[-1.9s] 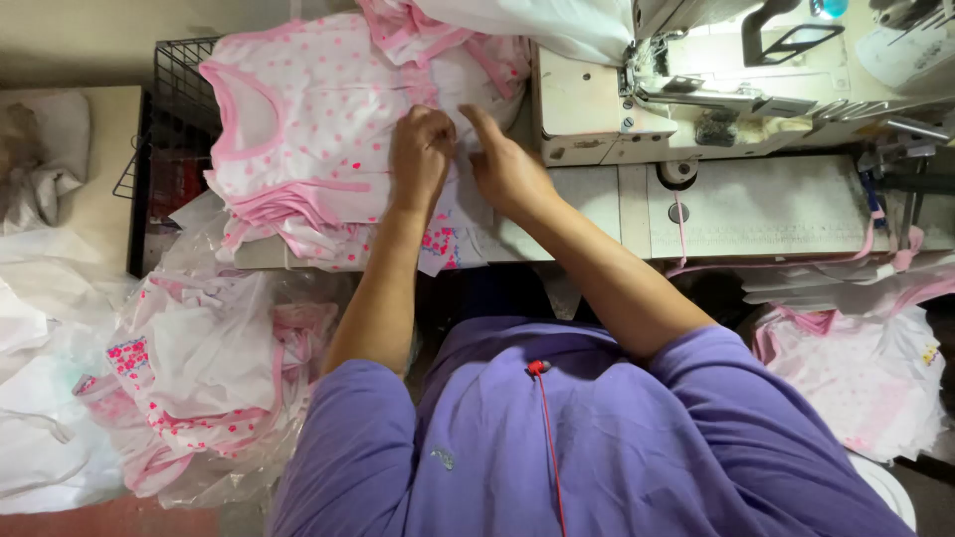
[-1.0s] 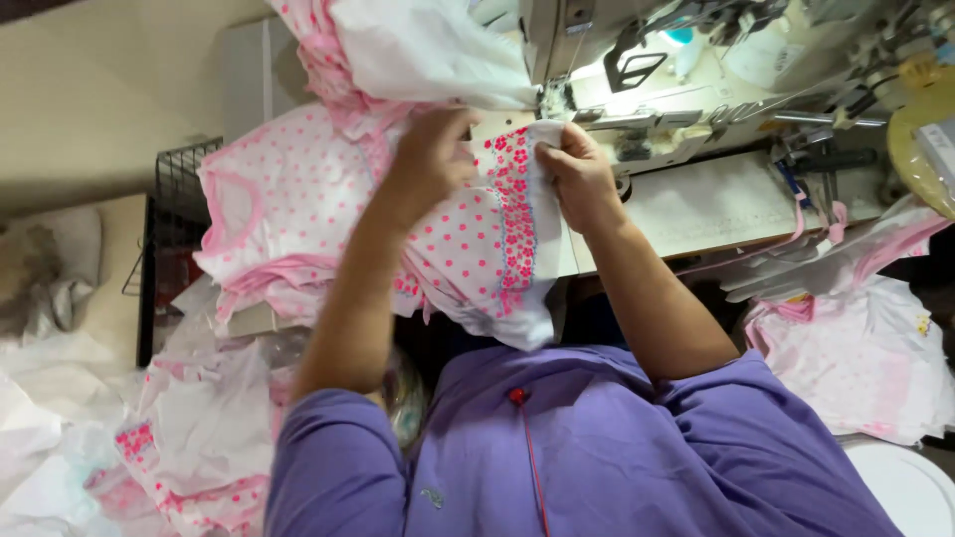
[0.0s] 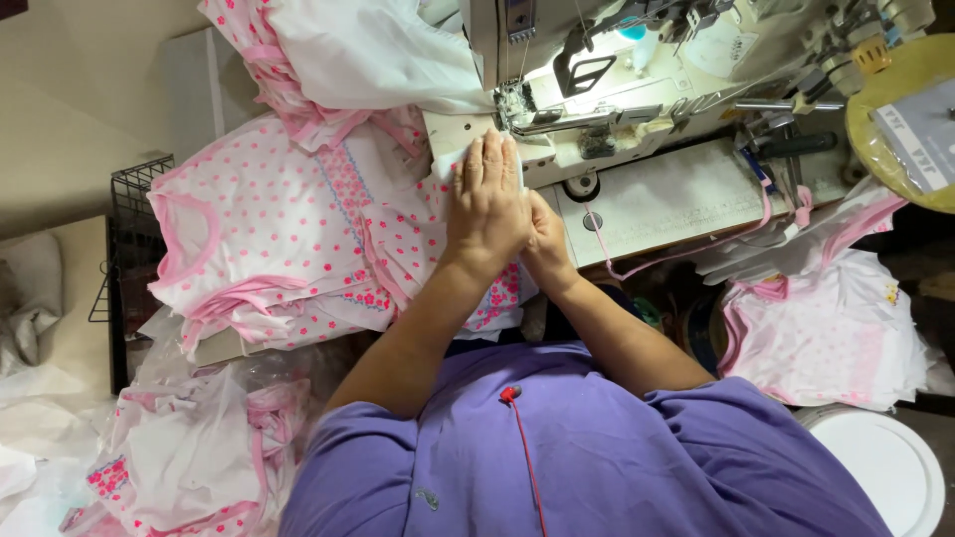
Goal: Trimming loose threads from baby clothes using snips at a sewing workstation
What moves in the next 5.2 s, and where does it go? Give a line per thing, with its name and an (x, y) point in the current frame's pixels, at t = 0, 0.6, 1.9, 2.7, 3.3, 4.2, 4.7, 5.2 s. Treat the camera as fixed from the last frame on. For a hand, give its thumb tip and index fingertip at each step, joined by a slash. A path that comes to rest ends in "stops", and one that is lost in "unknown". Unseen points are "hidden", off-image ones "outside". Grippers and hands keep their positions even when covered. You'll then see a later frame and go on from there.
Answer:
white baby shirt with pink flowers: (433, 254) (477, 214) (454, 172) (467, 187) (447, 134) (413, 110) (360, 127) (347, 66)
white baby shirt with pink flowers: (272, 209) (272, 209) (272, 209) (272, 209) (272, 209) (272, 209) (272, 209) (217, 233)
left hand: (520, 190)/(509, 139) (453, 252)/(455, 241) (472, 234)/(465, 182) (437, 225)/(456, 179) (396, 132)/(416, 87) (472, 151)/(453, 85) (375, 208)/(374, 197) (389, 234)/(381, 237)
right hand: (512, 198)/(505, 212) (520, 181)/(518, 192) (517, 175)/(511, 191) (525, 178)/(523, 195) (519, 180)/(526, 200) (524, 184)/(528, 205) (491, 218)/(491, 228) (403, 237)/(389, 208)

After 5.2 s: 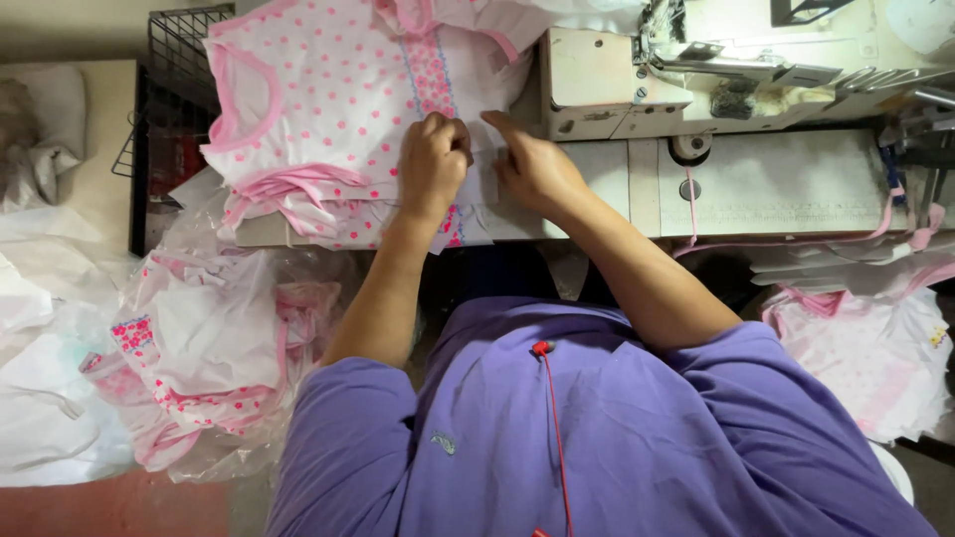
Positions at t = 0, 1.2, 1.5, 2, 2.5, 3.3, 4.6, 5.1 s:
white baby shirt with pink flowers: (343, 97) (618, 207) (628, 197) (566, 177) (649, 122) (614, 115) (603, 114) (592, 56)
left hand: (468, 151)/(461, 152) (621, 82)/(636, 64) (612, 77)/(651, 66) (643, 125)/(655, 66) (574, 168)/(588, 149) (525, 45)/(539, 35) (549, 85)/(578, 47) outside
right hand: (492, 157)/(485, 121) (644, 117)/(664, 102) (664, 114)/(642, 121) (628, 149)/(618, 157) (645, 122)/(636, 138) (646, 120)/(636, 138) (652, 121)/(641, 142) (651, 120)/(643, 142)

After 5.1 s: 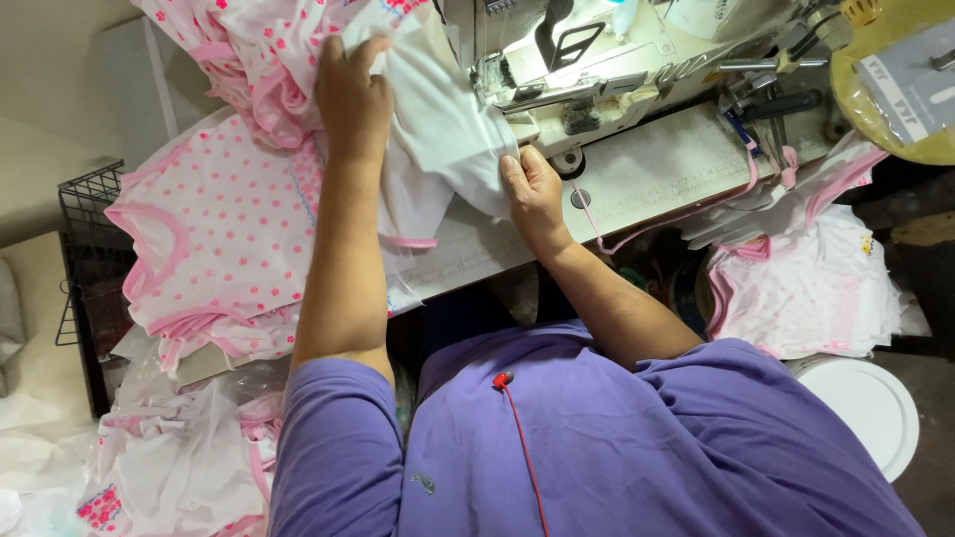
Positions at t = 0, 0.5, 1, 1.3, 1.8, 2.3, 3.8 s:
white baby shirt with pink flowers: (425, 127) (395, 96) (361, 77) (322, 111) (307, 69) stops
white baby shirt with pink flowers: (231, 216) (231, 216) (231, 216) (231, 216) (197, 258) (315, 416) (407, 245)
left hand: (365, 84)/(384, 40) (487, 147)/(490, 117) (342, 98)/(346, 71) (304, 162)/(306, 156) (352, 267)/(348, 252) (288, 428)/(227, 428) (507, 164)/(486, 112)
right hand: (506, 157)/(508, 176) (506, 151)/(519, 185) (505, 195)/(502, 206) (499, 195)/(496, 204) (372, 247)/(340, 235) (575, 306)/(550, 279) (508, 175)/(501, 188)

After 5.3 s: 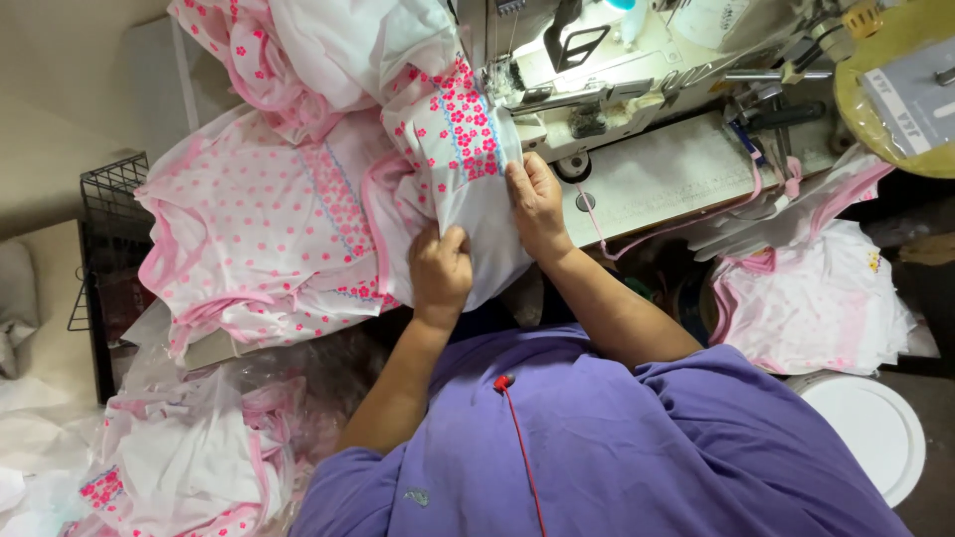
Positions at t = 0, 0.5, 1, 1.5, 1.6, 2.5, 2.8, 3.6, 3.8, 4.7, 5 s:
white baby shirt with pink flowers: (448, 172) (455, 176) (456, 164) (438, 121) (440, 104) (370, 108) (377, 136) (389, 84) stops
white baby shirt with pink flowers: (261, 209) (261, 209) (261, 209) (261, 209) (261, 209) (261, 209) (261, 209) (227, 216) (223, 220) (236, 224) (235, 221)
left hand: (456, 249)/(462, 250) (455, 231)/(464, 216) (428, 155)/(441, 124) (393, 86)/(406, 58) (414, 57)/(369, 15) (357, 129)/(369, 126) (380, 249)/(372, 230) (333, 253)/(328, 239) (324, 267)/(307, 243) (377, 241)/(367, 233) (364, 245)/(362, 241)
right hand: (514, 162)/(510, 175) (516, 156)/(513, 169) (515, 156)/(511, 170) (512, 157)/(517, 177) (514, 154)/(522, 179) (497, 182)/(491, 195) (465, 206)/(464, 212) (341, 229)/(346, 219) (351, 229)/(352, 221) (383, 218)/(351, 208) (383, 241)/(345, 216)

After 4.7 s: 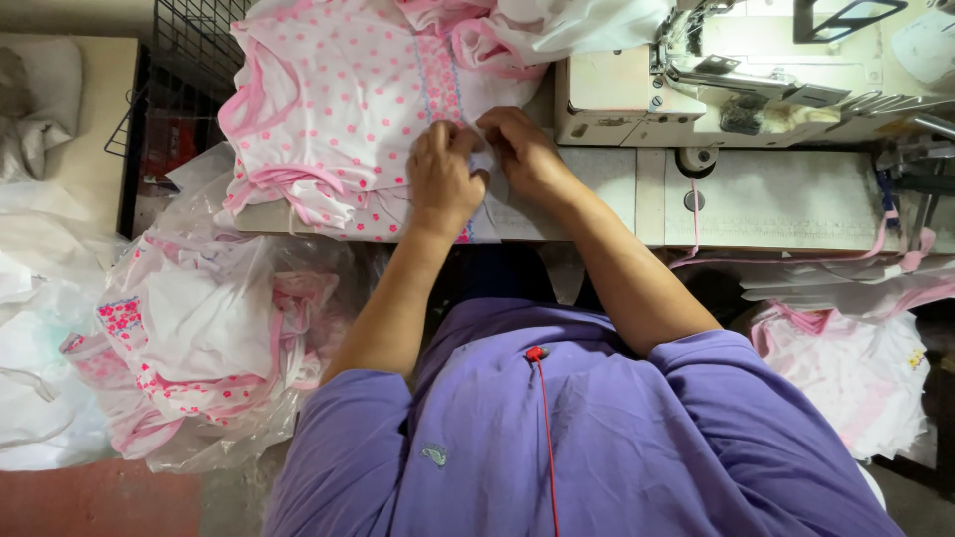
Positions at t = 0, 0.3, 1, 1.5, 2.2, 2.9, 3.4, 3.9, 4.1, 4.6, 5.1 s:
white baby shirt with pink flowers: (346, 97) (347, 93) (515, 305) (573, 194) (566, 206) (590, 153) (600, 142) (603, 101) (606, 124) (612, 110) (626, 88)
left hand: (476, 167)/(470, 155) (463, 165)/(462, 161) (390, 249)/(400, 229) (631, 96)/(661, 81) (677, 120)/(693, 87) (556, 183)/(566, 174) (552, 99)/(576, 85) (598, 169)/(609, 153) (548, 214)/(565, 205) (562, 191)/(588, 161) (574, 123)/(601, 90)
right hand: (499, 144)/(475, 122) (491, 168)/(465, 128) (719, 337)/(730, 311) (665, 132)/(682, 124) (657, 145)/(646, 158) (663, 135)/(653, 152) (659, 141)/(651, 156) (666, 127)/(653, 144) stops

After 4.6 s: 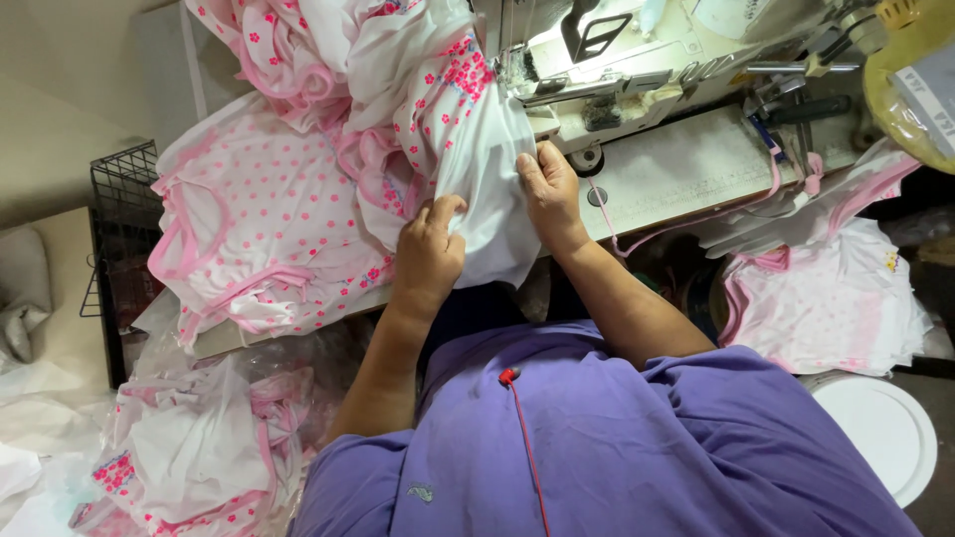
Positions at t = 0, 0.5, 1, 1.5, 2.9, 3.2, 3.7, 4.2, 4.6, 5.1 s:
white baby shirt with pink flowers: (463, 157) (462, 137) (441, 109) (441, 80) (366, 45) stops
white baby shirt with pink flowers: (269, 216) (269, 216) (269, 216) (269, 216) (256, 212) (381, 288) (456, 241) (474, 228) (434, 221) (467, 176)
left hand: (452, 236)/(464, 204) (432, 180)/(442, 146) (516, 165)/(525, 126) (434, 95)/(448, 73) (344, 224)/(326, 189) (281, 399)/(292, 378) (491, 140)/(495, 91) (487, 130)/(514, 105) (518, 163)/(516, 114) (488, 200)/(478, 176)
right hand: (523, 154)/(521, 167) (524, 153)/(523, 169) (523, 149)/(532, 174) (529, 162)/(524, 183) (375, 188)/(365, 186) (520, 318)/(524, 337) (501, 135)/(506, 118) (532, 141)/(518, 156) (521, 182)/(518, 191) (524, 154)/(522, 166)

